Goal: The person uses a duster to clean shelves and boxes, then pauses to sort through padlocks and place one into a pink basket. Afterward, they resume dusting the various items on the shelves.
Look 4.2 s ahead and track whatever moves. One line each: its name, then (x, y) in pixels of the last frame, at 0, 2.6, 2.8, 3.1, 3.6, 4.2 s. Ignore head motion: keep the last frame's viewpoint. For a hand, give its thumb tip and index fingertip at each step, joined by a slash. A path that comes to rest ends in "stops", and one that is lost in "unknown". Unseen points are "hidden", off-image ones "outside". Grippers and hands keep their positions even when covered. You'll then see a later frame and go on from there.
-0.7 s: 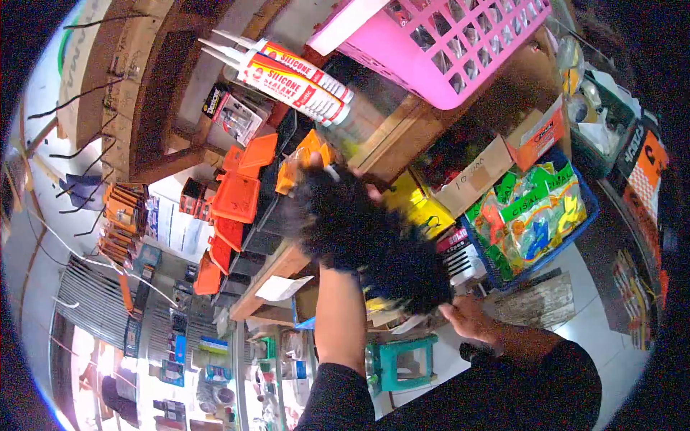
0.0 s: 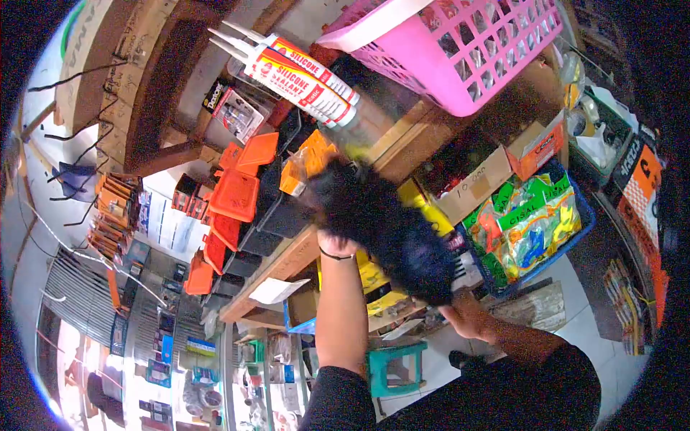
black feather duster with pink handle: (390, 239) (409, 228) (399, 259) (454, 291) (481, 234) (351, 260)
purple carded padlock pack: hidden hidden (345, 190) (347, 208) (394, 379) (375, 400)
left hand: (312, 186)/(330, 152) (308, 189)/(345, 153) (312, 191)/(349, 149) (297, 208)/(344, 165) (367, 378)/(407, 352) (362, 401)/(378, 374)
right hand: (439, 308)/(441, 299) (437, 316)/(435, 310) (440, 333)/(452, 344) (503, 342)/(507, 338) (505, 301)/(514, 310) (359, 285)/(357, 283)

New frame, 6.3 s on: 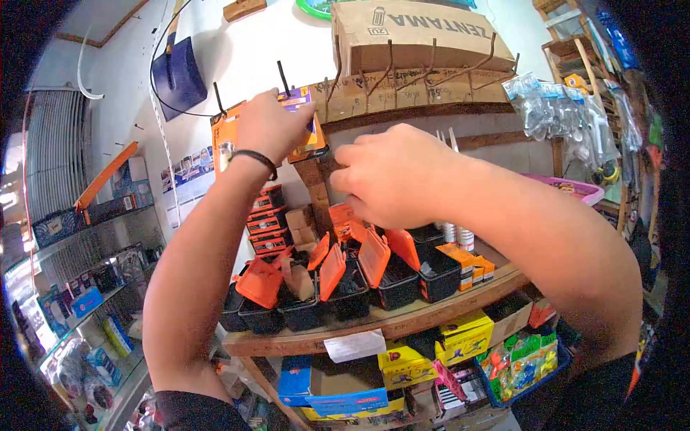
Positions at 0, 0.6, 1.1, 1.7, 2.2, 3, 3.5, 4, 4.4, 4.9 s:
left hand: (314, 104)/(283, 108) (315, 128)/(278, 99) (345, 150)/(288, 115) (564, 426)/(568, 386) unknown
right hand: (367, 194)/(364, 185) (356, 215)/(359, 204) unknown

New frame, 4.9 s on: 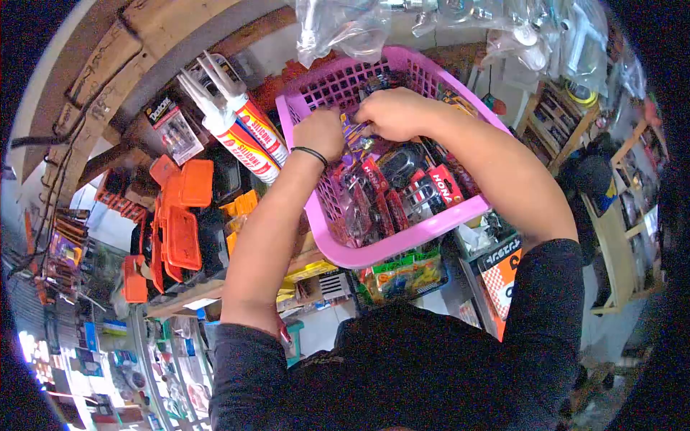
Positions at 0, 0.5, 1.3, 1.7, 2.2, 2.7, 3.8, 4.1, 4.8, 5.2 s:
black feather duster with pink handle: (282, 326) (282, 326) (282, 326) (282, 326) (282, 326) (282, 326) (264, 340) (296, 412) (273, 393) (273, 401)
purple carded padlock pack: (361, 135) (379, 116) (389, 107) (389, 111) (369, 270) (290, 366) (266, 412) (253, 401) (234, 402) (234, 404)
purple carded padlock pack: (346, 138) (351, 131) (376, 167) (385, 185) (362, 194) (362, 194) hidden hidden hidden hidden
left hand: (334, 126)/(332, 120) (340, 110)/(330, 110) (370, 161)/(387, 153) (394, 186)/(401, 184) (281, 272)/(287, 251) (265, 370)/(294, 349) (252, 411)/(261, 400) (243, 405)/(247, 394) (229, 403)/(229, 390) (228, 402)/(230, 390)
right hand: (368, 131)/(369, 125) (383, 110)/(389, 104) (401, 100)/(398, 94) (401, 108)/(401, 102) (407, 266)/(409, 222) (289, 362)/(286, 353) (301, 367)/(303, 368) (334, 412)/(347, 410) (317, 412)/(331, 412) (316, 410)/(330, 409)

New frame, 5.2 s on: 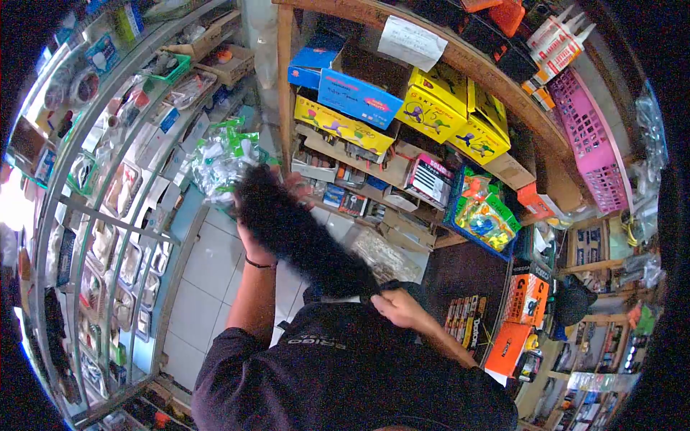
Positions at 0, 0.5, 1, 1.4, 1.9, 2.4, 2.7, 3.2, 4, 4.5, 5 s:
black feather duster with pink handle: (307, 246) (297, 260) (317, 258) (344, 229) (355, 227) (354, 228) (341, 243) (334, 245) (332, 258) (336, 263) (339, 263)
purple carded padlock pack: (258, 196) (264, 197) (292, 204) (275, 216) (292, 206) (291, 210) hidden hidden hidden hidden hidden
left hand: (244, 187)/(278, 167) (222, 207)/(263, 175) (241, 213)/(290, 175) (259, 205)/(291, 179) (273, 196)/(308, 170) (265, 203)/(306, 174) (271, 206)/(313, 182) (260, 209)/(292, 183) (276, 202)/(321, 183) (281, 202)/(313, 183) (282, 206)/(327, 188)
right hand: (372, 299)/(381, 309) (372, 303)/(384, 308) (390, 302)/(400, 307) (395, 300)/(405, 307) (399, 305)/(409, 312) (396, 307)/(408, 314) (395, 310)/(406, 317) (392, 313)/(403, 319) (396, 312)/(405, 320) (398, 317)/(410, 323) (401, 316)/(409, 323)

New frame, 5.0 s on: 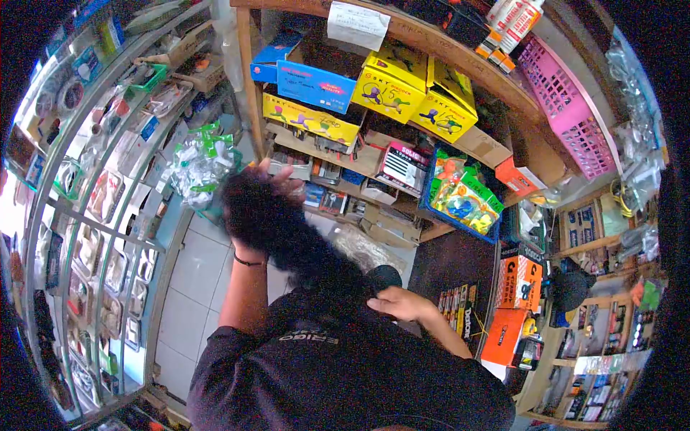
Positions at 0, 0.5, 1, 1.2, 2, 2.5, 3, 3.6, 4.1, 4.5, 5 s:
black feather duster with pink handle: (300, 246) (303, 247) (307, 237) (324, 219) (321, 222) (318, 218) (322, 217) (311, 236) (309, 234) (295, 235) (291, 226)
left hand: (228, 180)/(269, 159) (233, 180)/(270, 159) (234, 182)/(268, 158) (238, 182)/(267, 158) (234, 179)/(261, 157) (226, 183)/(253, 158) (227, 185)/(259, 160) (228, 183)/(264, 161) (223, 185)/(260, 160) (215, 185)/(246, 163) (199, 180)/(233, 156)
right hand: (369, 299)/(382, 309) (372, 300)/(389, 310) (373, 300)/(389, 311) (373, 296)/(385, 310) (373, 295)/(386, 309) (369, 291)/(383, 305) (371, 293)/(383, 307) (373, 298)/(387, 311) (366, 303)/(380, 314) (359, 300)/(373, 314) (352, 293)/(366, 311)

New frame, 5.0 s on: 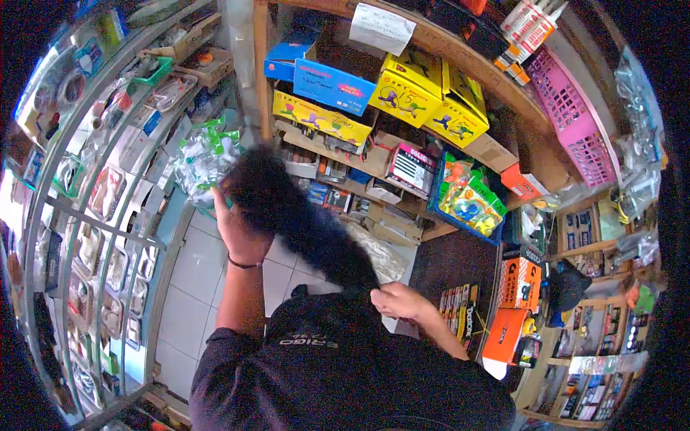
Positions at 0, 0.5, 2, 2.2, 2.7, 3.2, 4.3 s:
black feather duster with pink handle: (310, 228) (325, 243) (386, 200) (401, 189) (394, 196) (390, 211) (389, 212)
purple carded padlock pack: hidden (307, 166) hidden (391, 158) (390, 148) hidden hidden
left hand: (221, 183)/(259, 158) (266, 170)/(304, 140) (372, 138)/(394, 124) (383, 142)/(400, 127) (387, 142)/(409, 130) (405, 138)/(429, 131) (393, 143)/(413, 131)
right hand: (372, 296)/(384, 312) (403, 275)/(415, 286) (438, 257)/(442, 266) (443, 258)/(448, 266) (446, 261)/(445, 268) stops

